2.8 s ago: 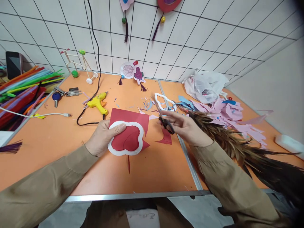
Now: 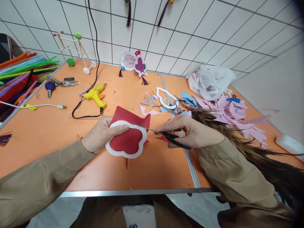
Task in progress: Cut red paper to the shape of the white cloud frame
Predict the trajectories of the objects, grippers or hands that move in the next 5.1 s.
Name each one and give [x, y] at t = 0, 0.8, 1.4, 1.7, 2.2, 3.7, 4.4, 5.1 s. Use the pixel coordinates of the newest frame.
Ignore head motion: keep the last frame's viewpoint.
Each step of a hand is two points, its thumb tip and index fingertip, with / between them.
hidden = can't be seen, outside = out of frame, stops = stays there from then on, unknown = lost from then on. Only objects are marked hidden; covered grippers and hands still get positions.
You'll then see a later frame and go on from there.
black-handled scissors: [164, 134] [164, 134] [165, 135] [165, 134] [165, 133] [161, 133] [160, 134] [155, 135]
right hand: [164, 144]/[154, 137] [168, 144]/[155, 140] [169, 142]/[155, 137] [170, 141]/[157, 139] [171, 140]/[158, 138] [165, 143]/[154, 136] [165, 147]/[155, 138] [156, 147]/[146, 138]

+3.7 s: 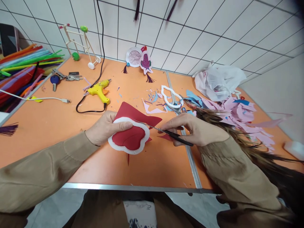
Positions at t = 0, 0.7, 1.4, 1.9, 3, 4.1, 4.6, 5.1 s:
red paper with white cloud frame: [129, 134] [130, 135] [130, 135] [130, 135] [130, 144] [130, 154] [123, 152] hidden
black-handled scissors: [164, 131] [164, 132] [159, 133] [158, 132] [159, 134] [158, 138] [174, 120] [135, 123]
large red paper offcut: hidden hidden hidden hidden hidden hidden [143, 123] [143, 114]
left hand: [134, 124]/[131, 129] [134, 124]/[132, 128] [134, 125]/[132, 129] [135, 125]/[132, 131] [140, 135]/[140, 137] [142, 147]/[144, 147] [128, 138]/[129, 140] unknown
right hand: [168, 141]/[157, 134] [168, 145]/[158, 136] [159, 145]/[149, 136] [160, 143]/[149, 135] [162, 143]/[149, 135] [163, 144]/[152, 144] [168, 128]/[163, 122] [141, 132]/[139, 128]

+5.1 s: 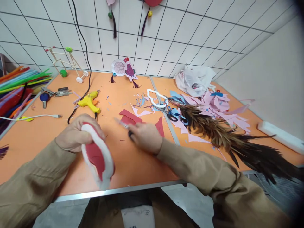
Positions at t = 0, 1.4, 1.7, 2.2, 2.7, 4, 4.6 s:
red paper with white cloud frame: hidden [123, 148] [122, 144] [121, 138] [123, 139] [130, 126] [130, 125]
black-handled scissors: [127, 128] [139, 124] [137, 123] [139, 131] stops
large red paper offcut: [131, 118] [142, 113] stops
right hand: [133, 135]/[131, 131] [140, 129]/[142, 122] [141, 128]/[143, 127] [138, 119]/[134, 128] [129, 128]/[133, 129] [137, 116]/[139, 118] [137, 115]/[140, 119]

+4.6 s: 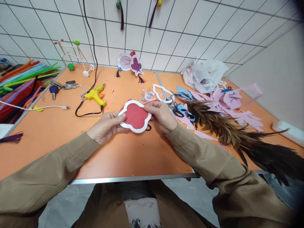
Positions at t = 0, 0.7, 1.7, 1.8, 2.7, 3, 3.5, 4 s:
red paper with white cloud frame: [135, 117] [128, 123] [126, 128] [126, 128] [127, 123] [127, 123] [129, 121] [130, 121]
left hand: [129, 114]/[132, 118] [127, 111]/[127, 117] [128, 114]/[128, 119] [126, 113]/[126, 120] [126, 112]/[128, 114] [126, 112]/[127, 114] [105, 98]/[132, 103] [107, 99]/[134, 101]
right hand: [142, 107]/[146, 111] [137, 115]/[141, 118] [134, 120]/[139, 123] [135, 119]/[139, 122] [137, 118]/[141, 121] [137, 119]/[141, 122] [140, 115]/[143, 119] [140, 115]/[143, 119]

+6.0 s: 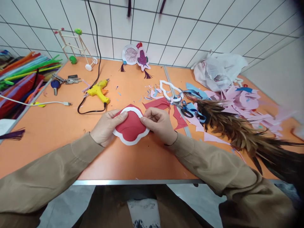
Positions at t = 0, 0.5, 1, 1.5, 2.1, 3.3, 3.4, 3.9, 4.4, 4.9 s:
left hand: [132, 112]/[133, 118] [132, 113]/[133, 118] [127, 111]/[131, 117] [126, 111]/[131, 115] [125, 105]/[131, 112] [129, 110]/[132, 107] [129, 109]/[131, 108] [127, 112]/[128, 110] [129, 112]/[131, 112] [129, 110]/[129, 110]

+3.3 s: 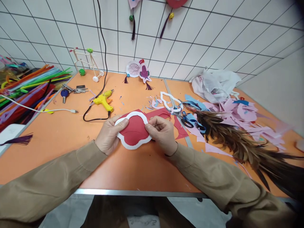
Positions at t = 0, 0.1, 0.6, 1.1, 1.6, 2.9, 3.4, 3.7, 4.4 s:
black-handled scissors: hidden hidden hidden hidden hidden [153, 124] [155, 132] [155, 134] [155, 135]
left hand: [134, 119]/[136, 116] [134, 118]/[135, 117] [132, 121]/[132, 119] [134, 121]/[135, 121] [134, 119]/[133, 119] [127, 115]/[131, 116] [129, 117]/[132, 118] [131, 118]/[133, 118] [131, 119]/[134, 118]
right hand: [144, 126]/[149, 129] [144, 126]/[149, 129] [144, 126]/[149, 130] [143, 127]/[148, 130] [143, 126]/[146, 130] [159, 134]/[148, 119] [153, 147]/[153, 138] [151, 144]/[155, 140] [150, 143]/[150, 139]

